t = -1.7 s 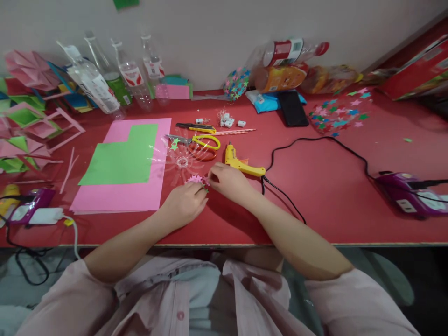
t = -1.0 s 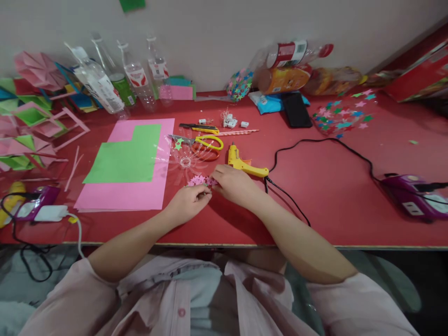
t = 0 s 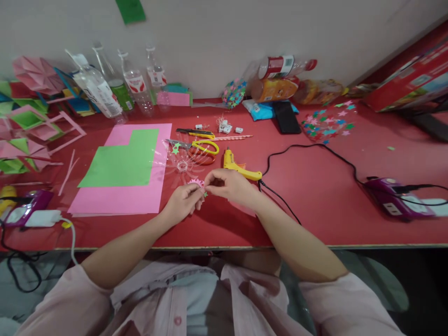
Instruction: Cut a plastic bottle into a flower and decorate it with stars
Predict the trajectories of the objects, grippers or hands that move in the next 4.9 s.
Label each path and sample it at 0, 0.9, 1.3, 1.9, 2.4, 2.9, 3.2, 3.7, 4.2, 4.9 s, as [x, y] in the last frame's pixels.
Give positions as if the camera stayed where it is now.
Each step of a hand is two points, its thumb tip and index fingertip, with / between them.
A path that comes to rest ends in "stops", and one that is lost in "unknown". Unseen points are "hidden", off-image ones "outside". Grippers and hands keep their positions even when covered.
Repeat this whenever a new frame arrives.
yellow hot glue gun: [234, 165] [234, 165] [231, 167] [236, 162] [224, 171] [223, 179] [225, 179] [226, 180] [228, 180] [229, 183]
small pink paper star: [202, 186] [205, 186] [212, 200] [196, 179] [204, 185] [179, 169] [180, 169] [180, 169] [180, 170] [183, 176]
left hand: [205, 189]/[202, 199] [206, 190]/[203, 199] [211, 201]/[207, 208] [197, 180]/[194, 189] [199, 187]/[197, 196] [175, 170]/[177, 178] [176, 170]/[177, 178] [177, 170]/[177, 179] [177, 171]/[177, 179] [179, 176]/[180, 184]
right hand: [207, 188]/[206, 189] [212, 181]/[213, 186] [243, 176]/[238, 168] [217, 175]/[220, 172] [208, 180]/[209, 178] [212, 185]/[199, 182] [213, 183]/[210, 194] [210, 184]/[211, 192] stops

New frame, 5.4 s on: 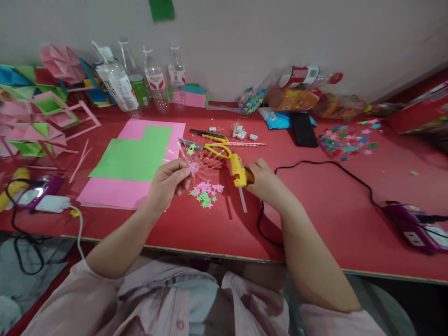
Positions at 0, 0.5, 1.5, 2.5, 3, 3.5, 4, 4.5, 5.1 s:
small pink paper star: [194, 167] [197, 174] [196, 159] [202, 164] [202, 165] [201, 164] [201, 162] [197, 161] [197, 162]
left hand: [189, 169]/[189, 178] [192, 175]/[189, 182] [191, 165]/[194, 161] [196, 172]/[200, 162] [198, 171]/[201, 163] [197, 169]/[200, 164] [195, 169]/[200, 164] [194, 164]/[198, 163] [194, 162]/[195, 165]
right hand: [247, 181]/[243, 174] [219, 176]/[215, 174] [206, 153]/[209, 158] [206, 164]/[205, 166] [204, 165]/[203, 168] [204, 165]/[202, 166] [203, 163]/[201, 166] [201, 160]/[198, 162] [200, 161]/[198, 162]

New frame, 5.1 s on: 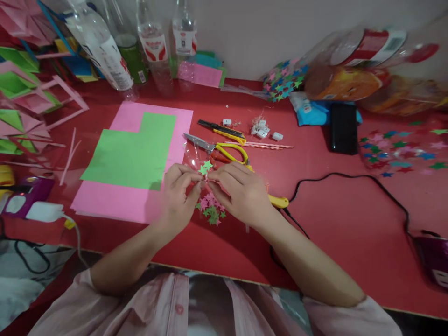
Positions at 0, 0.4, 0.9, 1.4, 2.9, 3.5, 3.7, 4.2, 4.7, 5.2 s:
left hand: [201, 180]/[202, 182] [200, 179]/[201, 180] [199, 179]/[197, 183] [200, 179]/[201, 179] [188, 176]/[194, 162] [189, 176]/[195, 161] [189, 176]/[196, 161] [189, 177]/[197, 163] [188, 177]/[194, 162] [200, 189]/[200, 169]
right hand: [209, 183]/[207, 180] [211, 183]/[208, 179] [212, 183]/[208, 181] [212, 184]/[209, 182] [204, 187]/[199, 176] [203, 186]/[200, 180] [204, 185]/[200, 183] [203, 185]/[201, 177] [218, 180]/[214, 173] [244, 170]/[239, 167]

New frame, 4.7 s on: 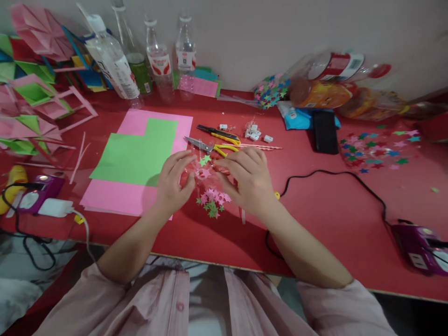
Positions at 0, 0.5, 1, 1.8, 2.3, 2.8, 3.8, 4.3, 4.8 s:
yellow hot glue gun: [251, 190] [251, 190] [251, 190] [251, 190] [251, 190] [243, 182] [250, 211] stops
small pink paper star: hidden hidden hidden [235, 211] [227, 211] [198, 187] [204, 184] stops
left hand: [191, 172]/[197, 158] [202, 181]/[202, 163] [202, 184]/[197, 191] [224, 214]/[222, 210] [220, 214]/[220, 218] [195, 189]/[196, 195] [200, 186]/[199, 191] stops
right hand: [218, 172]/[214, 167] [239, 163]/[235, 161] [225, 199]/[225, 200] [241, 210]/[245, 217] [235, 214]/[235, 217] [255, 189]/[252, 184] [234, 214]/[232, 214] [232, 213]/[236, 218] [231, 214]/[238, 219]

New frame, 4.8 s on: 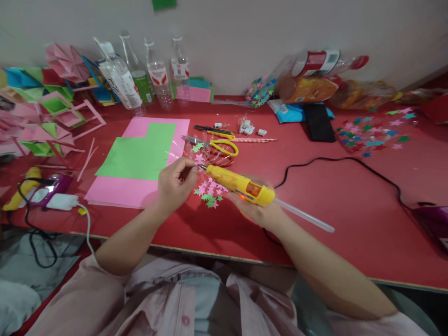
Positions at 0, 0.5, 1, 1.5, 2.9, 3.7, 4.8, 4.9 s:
yellow hot glue gun: [242, 185] [262, 164] [242, 169] hidden [240, 156] stops
small pink paper star: [199, 167] [200, 168] [201, 165] [202, 173] [212, 155] [209, 163] stops
left hand: [194, 168]/[194, 174] [196, 171]/[198, 174] [196, 169]/[195, 173] [198, 174]/[194, 179] [203, 168]/[204, 161] [204, 165]/[207, 159] [202, 168]/[208, 163] [203, 168]/[208, 164]
right hand: [225, 191]/[233, 198] [248, 170]/[252, 170] [254, 178]/[247, 167] [207, 174]/[203, 178] [216, 151]/[219, 154] [213, 158]/[214, 162] [215, 164]/[210, 165] [214, 164]/[210, 164]

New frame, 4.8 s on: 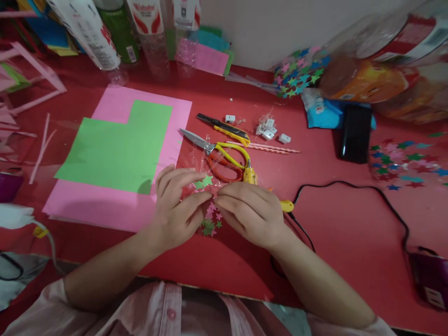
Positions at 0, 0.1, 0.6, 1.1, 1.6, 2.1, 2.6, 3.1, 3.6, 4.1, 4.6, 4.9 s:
small pink paper star: [215, 196] [215, 196] [211, 196] [209, 193] stops
left hand: [201, 198]/[211, 196] [202, 198]/[211, 197] [204, 200]/[208, 198] [204, 193]/[205, 193] [199, 187]/[200, 189] [200, 185]/[199, 187] [202, 186]/[199, 188] [203, 187]/[200, 191] [204, 191]/[208, 190] [203, 191]/[210, 182] [207, 195]/[206, 193] [206, 193]/[205, 195]
right hand: [220, 203]/[213, 206] [220, 203]/[213, 204] [216, 202]/[208, 200] [217, 198]/[209, 196] [216, 201]/[210, 197] [215, 202]/[209, 196] [217, 203]/[209, 199] [216, 201]/[210, 196] [215, 191]/[215, 194] [217, 192]/[217, 199] [216, 194]/[214, 196] [215, 195]/[211, 195]

